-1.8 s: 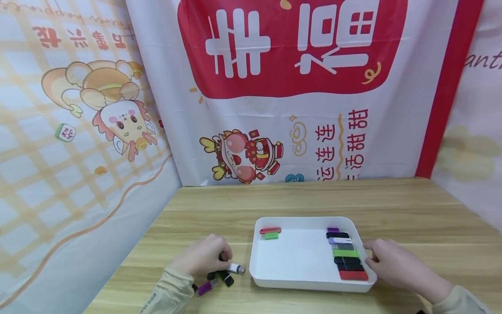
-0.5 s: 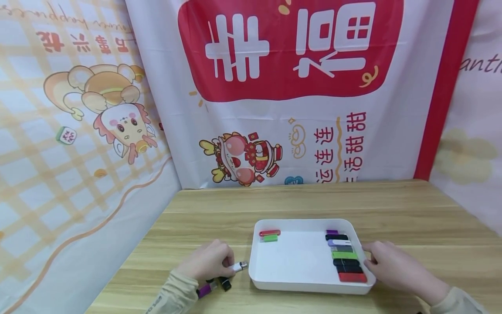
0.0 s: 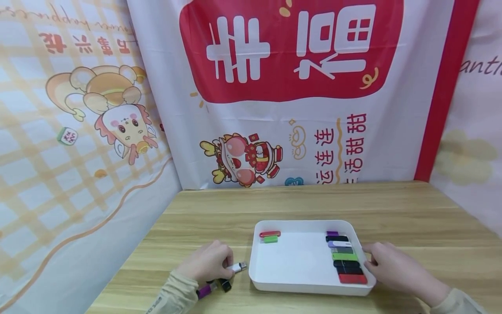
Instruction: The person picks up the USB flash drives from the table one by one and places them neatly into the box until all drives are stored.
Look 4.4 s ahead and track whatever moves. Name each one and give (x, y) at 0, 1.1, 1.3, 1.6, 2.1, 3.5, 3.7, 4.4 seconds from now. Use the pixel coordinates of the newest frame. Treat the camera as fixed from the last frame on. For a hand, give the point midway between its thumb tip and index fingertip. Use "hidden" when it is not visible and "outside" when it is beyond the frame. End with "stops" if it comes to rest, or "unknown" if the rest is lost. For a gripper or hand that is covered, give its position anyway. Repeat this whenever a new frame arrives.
white USB flash drive: (237, 267) (232, 253) (232, 249) (235, 244) (240, 241) (263, 241) (265, 242) (270, 245)
left hand: (227, 272) (223, 258) (224, 255) (226, 250) (230, 248) (254, 245) (257, 246) (260, 245)

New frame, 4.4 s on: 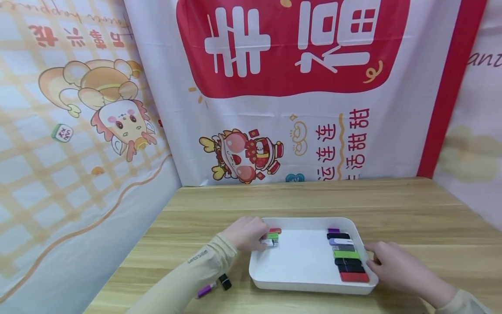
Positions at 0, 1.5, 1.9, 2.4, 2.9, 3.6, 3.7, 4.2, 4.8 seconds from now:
black USB flash drive with silver band: (225, 281) (225, 281) (225, 281) (225, 281) (224, 279) (228, 277) (230, 275) (232, 272) (232, 269)
left hand: (259, 242) (245, 233) (225, 247) (217, 262) (218, 269) (218, 277) stops

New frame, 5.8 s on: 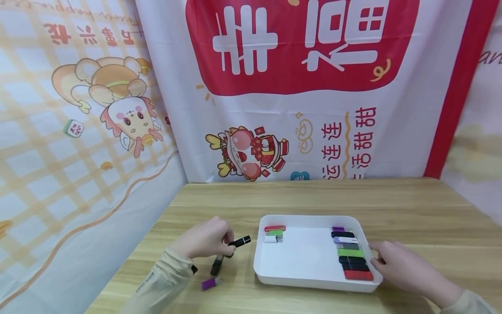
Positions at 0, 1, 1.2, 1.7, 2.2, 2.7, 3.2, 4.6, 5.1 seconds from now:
black USB flash drive with silver band: (240, 242) (273, 235) (275, 239) (274, 244) stops
left hand: (227, 247) (260, 239) (263, 243) (264, 246) (264, 243) (263, 242) (264, 239) (218, 262) (213, 274)

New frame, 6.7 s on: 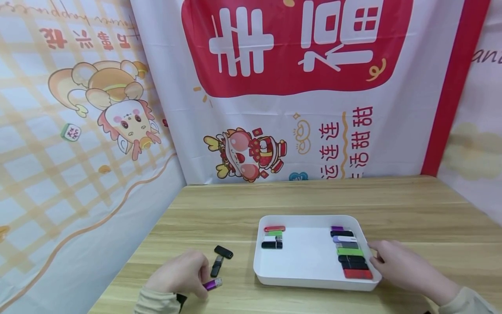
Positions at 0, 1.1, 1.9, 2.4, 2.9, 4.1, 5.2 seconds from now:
purple USB flash drive with clear cap: (212, 284) (213, 284) (216, 286) (218, 285) (221, 275) (256, 233) (272, 250)
left hand: (202, 291) (198, 288) (202, 291) (203, 290) (210, 281) (244, 240) (262, 251)

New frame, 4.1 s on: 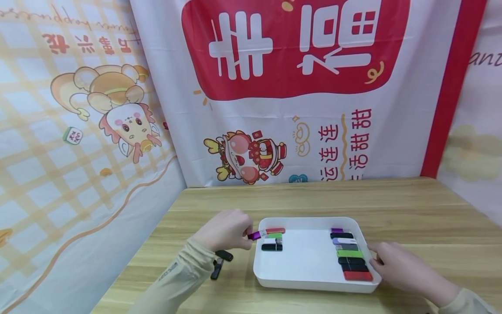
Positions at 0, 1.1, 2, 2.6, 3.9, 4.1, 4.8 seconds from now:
purple USB flash drive with clear cap: (256, 235) (273, 251) stops
left hand: (244, 242) (262, 253) (264, 254) (257, 251) (211, 263) (212, 265) (215, 271)

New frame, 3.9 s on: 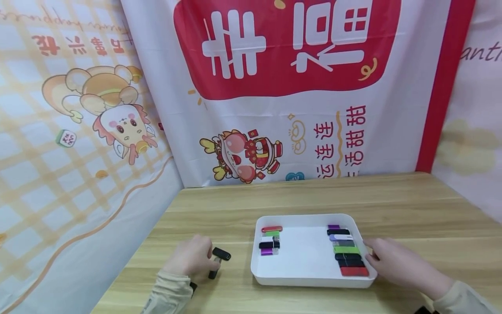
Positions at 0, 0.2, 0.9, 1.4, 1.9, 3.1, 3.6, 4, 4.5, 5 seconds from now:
black USB flash drive with clear cap: (214, 270) (214, 270) (214, 269) (217, 268) (218, 270) (232, 258) (239, 255) (248, 249) (266, 241) (272, 241)
left hand: (208, 262) (208, 265) (212, 270) (212, 271) (211, 272) (221, 264) (229, 259) (238, 253) (258, 246) (266, 247)

